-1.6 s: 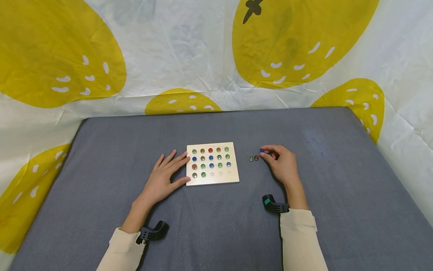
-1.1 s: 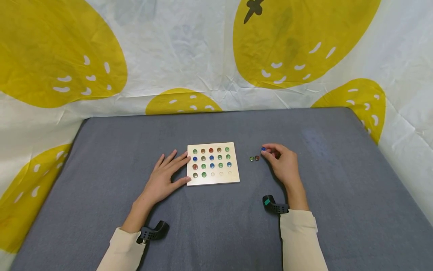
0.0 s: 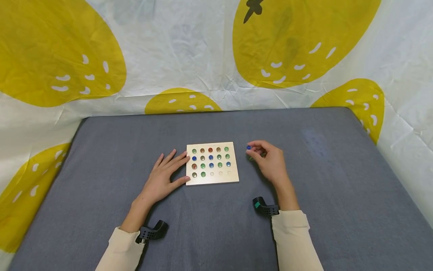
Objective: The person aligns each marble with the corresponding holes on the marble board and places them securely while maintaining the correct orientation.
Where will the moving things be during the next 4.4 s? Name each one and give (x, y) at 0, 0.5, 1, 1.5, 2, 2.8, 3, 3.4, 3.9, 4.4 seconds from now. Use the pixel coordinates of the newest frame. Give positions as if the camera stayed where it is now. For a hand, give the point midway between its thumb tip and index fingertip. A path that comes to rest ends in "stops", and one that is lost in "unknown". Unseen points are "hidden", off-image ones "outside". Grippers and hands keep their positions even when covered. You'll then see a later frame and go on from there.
blue glass marble: (248, 148) (239, 150) (233, 154) (225, 159) (219, 164) (212, 172) stops
right hand: (252, 148) (242, 152) (236, 156) (228, 161) (222, 166) (215, 175) stops

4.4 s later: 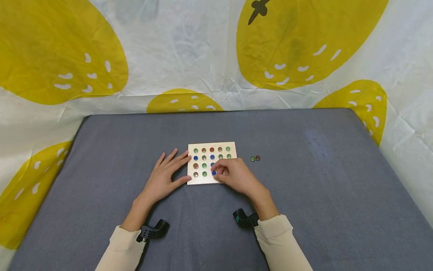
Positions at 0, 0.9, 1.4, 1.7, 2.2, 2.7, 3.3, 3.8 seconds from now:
right hand: (217, 175) (217, 175) (231, 163) (242, 158) (258, 154) (264, 156) stops

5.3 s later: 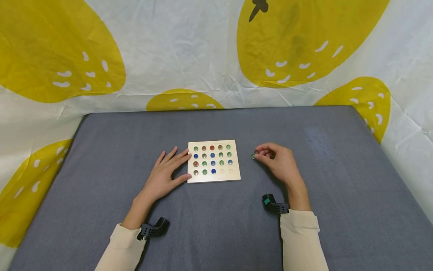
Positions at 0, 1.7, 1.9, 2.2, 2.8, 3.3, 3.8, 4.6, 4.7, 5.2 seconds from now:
reddish-brown glass marble: (256, 152) (234, 161) (230, 164) (227, 165) (224, 169) stops
right hand: (261, 154) (237, 163) (233, 165) (231, 168) (227, 172) (226, 172) unknown

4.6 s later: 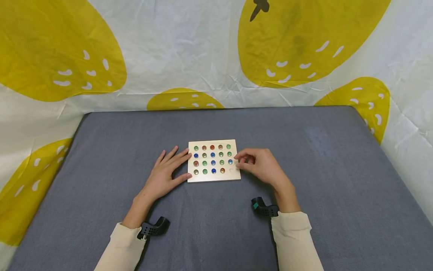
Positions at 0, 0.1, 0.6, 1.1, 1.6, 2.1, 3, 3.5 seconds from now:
right hand: (240, 164) (241, 163) (247, 160) (254, 158) stops

